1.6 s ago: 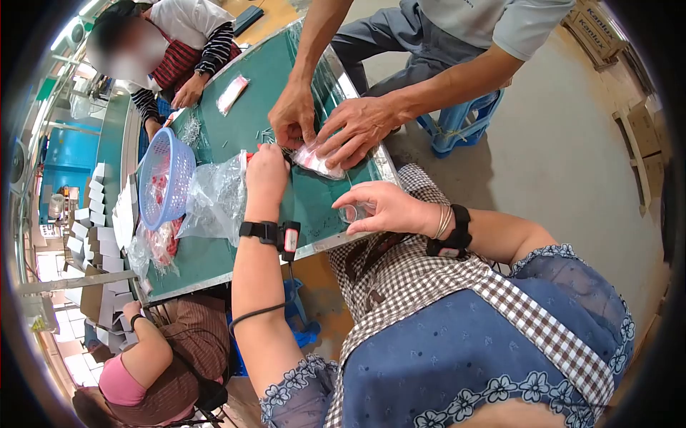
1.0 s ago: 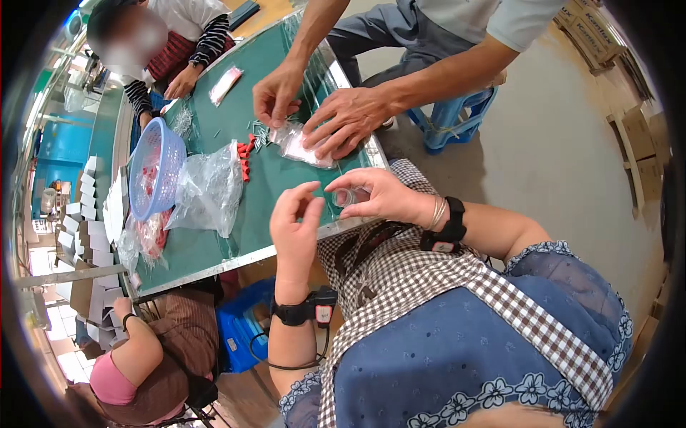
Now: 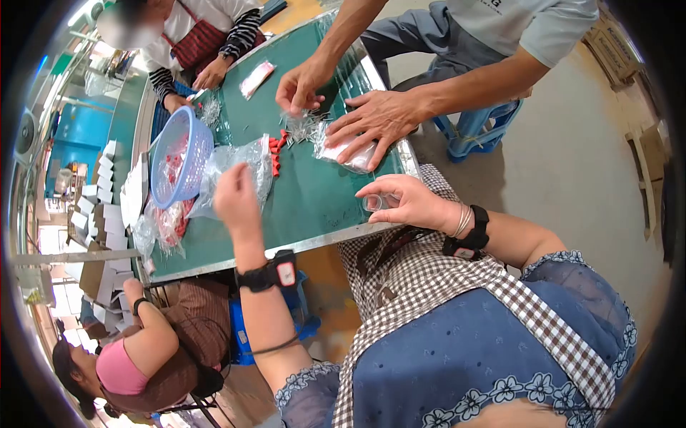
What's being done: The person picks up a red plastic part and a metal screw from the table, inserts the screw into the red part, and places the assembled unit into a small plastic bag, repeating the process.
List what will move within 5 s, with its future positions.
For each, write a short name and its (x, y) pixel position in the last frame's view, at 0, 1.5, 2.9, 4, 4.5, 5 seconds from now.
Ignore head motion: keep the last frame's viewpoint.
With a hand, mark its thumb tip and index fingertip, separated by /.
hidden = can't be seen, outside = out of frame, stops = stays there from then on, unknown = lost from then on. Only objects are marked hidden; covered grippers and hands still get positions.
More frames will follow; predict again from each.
small clear zip bag: (378, 202) (385, 198) (375, 218) (157, 168) hidden hidden
small clear zip bag: hidden hidden hidden hidden (384, 203) (377, 215)
left hand: (247, 171)/(243, 165) (367, 194)/(366, 185) (364, 210)/(361, 207) (148, 168)/(149, 166) (381, 201)/(374, 188) (367, 198)/(365, 192)
right hand: (372, 223)/(361, 199) (374, 220)/(364, 192) (375, 205)/(376, 202) (368, 200)/(361, 200) (374, 176)/(361, 163) (357, 194)/(345, 180)

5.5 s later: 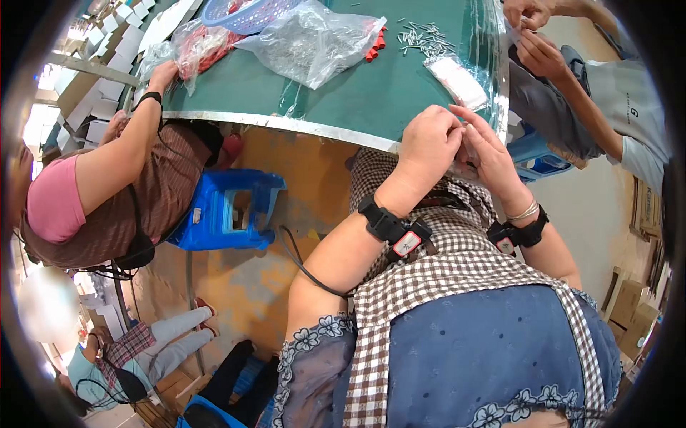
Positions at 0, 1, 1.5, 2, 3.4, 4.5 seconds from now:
small clear zip bag: (463, 153) (457, 140) (459, 132) (451, 131) (451, 146) (453, 147)
left hand: (457, 129)/(453, 130) (454, 127)/(453, 122) (444, 120)/(441, 118) (428, 111)/(428, 113) (445, 128)/(443, 130) (446, 130)/(443, 129)
right hand: (469, 125)/(452, 111) (468, 125)/(464, 129) (474, 117)/(465, 120) (475, 125)/(471, 130) (465, 138)/(458, 141) (465, 137)/(457, 140)

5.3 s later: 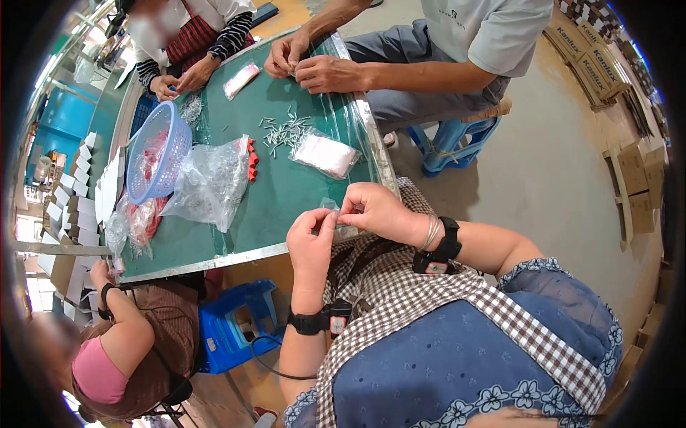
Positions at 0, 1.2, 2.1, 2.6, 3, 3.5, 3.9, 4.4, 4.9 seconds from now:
small clear zip bag: (331, 211) (331, 215) (327, 216) (325, 224) (329, 227) (334, 232) (332, 229) stops
left hand: (334, 215)/(329, 215) (332, 208)/(321, 194) (324, 217)/(309, 196) (319, 223)/(301, 201) (320, 221)/(305, 198) (325, 227)/(314, 199) (323, 228)/(306, 198) (323, 225)/(300, 199) unknown
right hand: (340, 220)/(349, 216) (338, 222)/(348, 218) (333, 242)/(321, 205) (324, 242)/(313, 213) (326, 243)/(312, 220) (329, 246)/(310, 227) (328, 247)/(315, 225) (327, 247)/(316, 220) (326, 246)/(317, 219)

